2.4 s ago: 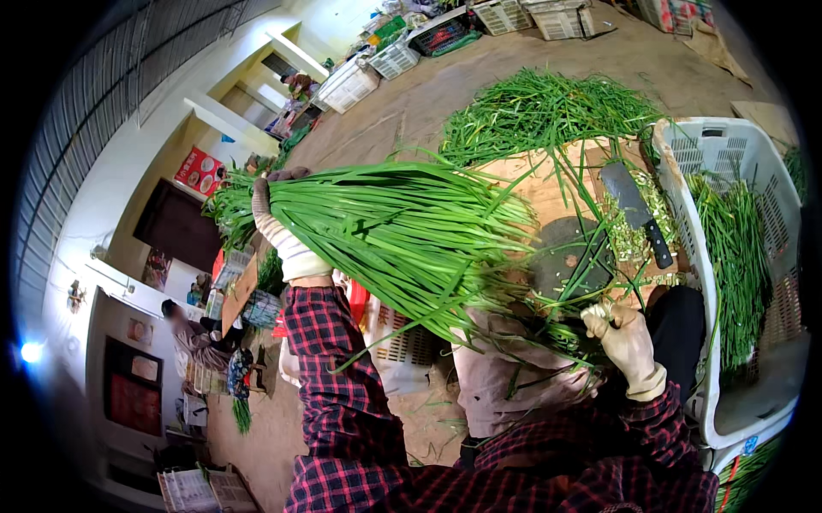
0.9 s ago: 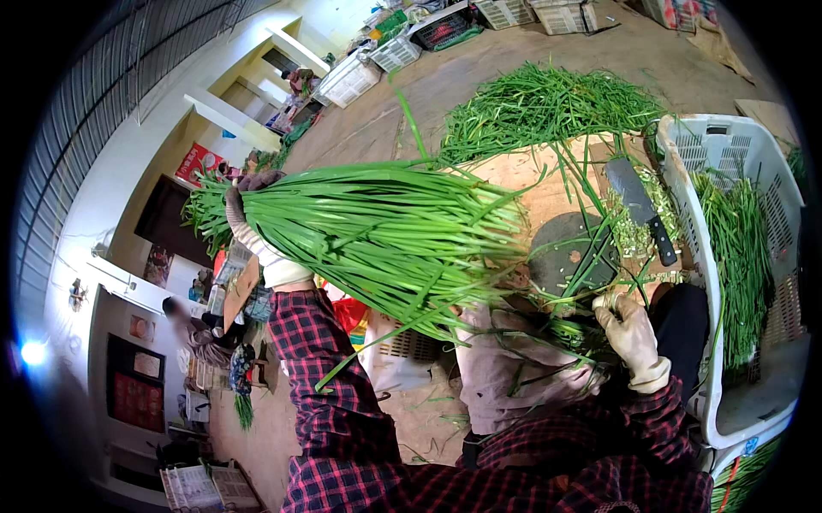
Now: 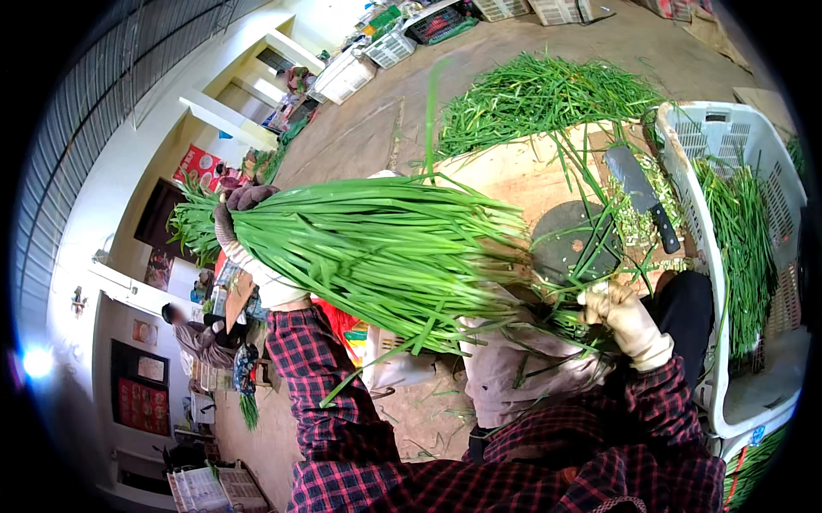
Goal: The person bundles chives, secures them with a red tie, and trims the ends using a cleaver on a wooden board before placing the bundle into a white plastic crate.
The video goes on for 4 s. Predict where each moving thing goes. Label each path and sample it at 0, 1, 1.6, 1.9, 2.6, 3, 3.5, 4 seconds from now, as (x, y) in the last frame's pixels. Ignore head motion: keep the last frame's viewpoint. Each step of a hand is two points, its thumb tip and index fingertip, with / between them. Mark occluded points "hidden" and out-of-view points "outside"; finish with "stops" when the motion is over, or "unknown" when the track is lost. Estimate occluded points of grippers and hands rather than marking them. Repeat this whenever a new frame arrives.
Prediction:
large bunch of green chives: (360, 246) (341, 271) (348, 276) (326, 284) (341, 287) (347, 294) (352, 293) (353, 312)
left hand: (214, 210)/(227, 203) (201, 244)/(210, 229) (214, 242)/(220, 223) (195, 268)/(202, 252) (205, 268)/(210, 249) (219, 265)/(226, 247) (222, 265)/(229, 244) (226, 292)/(229, 270)
right hand: (596, 293)/(589, 293) (534, 304)/(535, 294) (497, 261)/(482, 269) (570, 344)/(575, 353) (477, 275)/(478, 276) (566, 178)/(533, 204) (493, 275)/(490, 270) (547, 266)/(544, 273)

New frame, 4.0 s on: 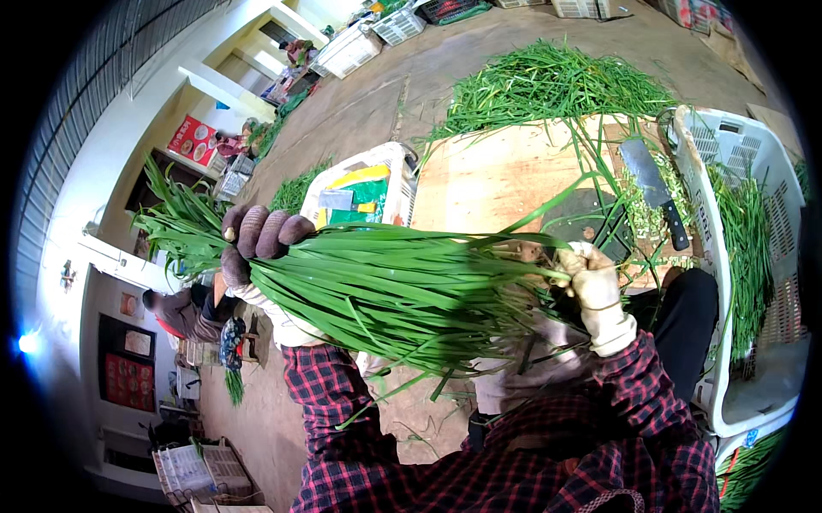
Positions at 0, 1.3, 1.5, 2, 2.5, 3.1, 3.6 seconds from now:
large bunch of green chives: (366, 285) (337, 325) (379, 326) (388, 253) (414, 193) (439, 187) (406, 156)
left hand: (221, 258)/(226, 232) (174, 325)/(174, 297) (187, 277)/(188, 247) (225, 197)/(225, 172) (280, 128)/(296, 101) (317, 64)/(332, 63) (306, 31)/(318, 30)
right hand: (562, 250)/(559, 257) (545, 201)/(554, 158) (465, 286)/(459, 279) (565, 221)/(572, 197) (578, 325)/(582, 317) (596, 265)/(563, 246) (591, 263)/(590, 235)

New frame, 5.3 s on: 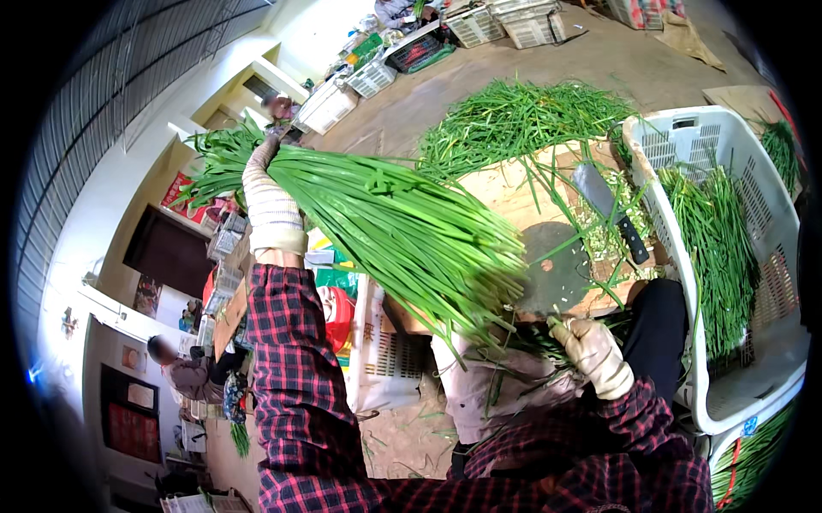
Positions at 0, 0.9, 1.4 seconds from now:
large bunch of green chives: (366, 221) (341, 238) (360, 260)
left hand: (273, 138)/(284, 141) (249, 158)/(260, 156) (255, 175)/(264, 173)
right hand: (557, 329)/(558, 333) (562, 331)/(570, 297) (600, 251)/(583, 257)

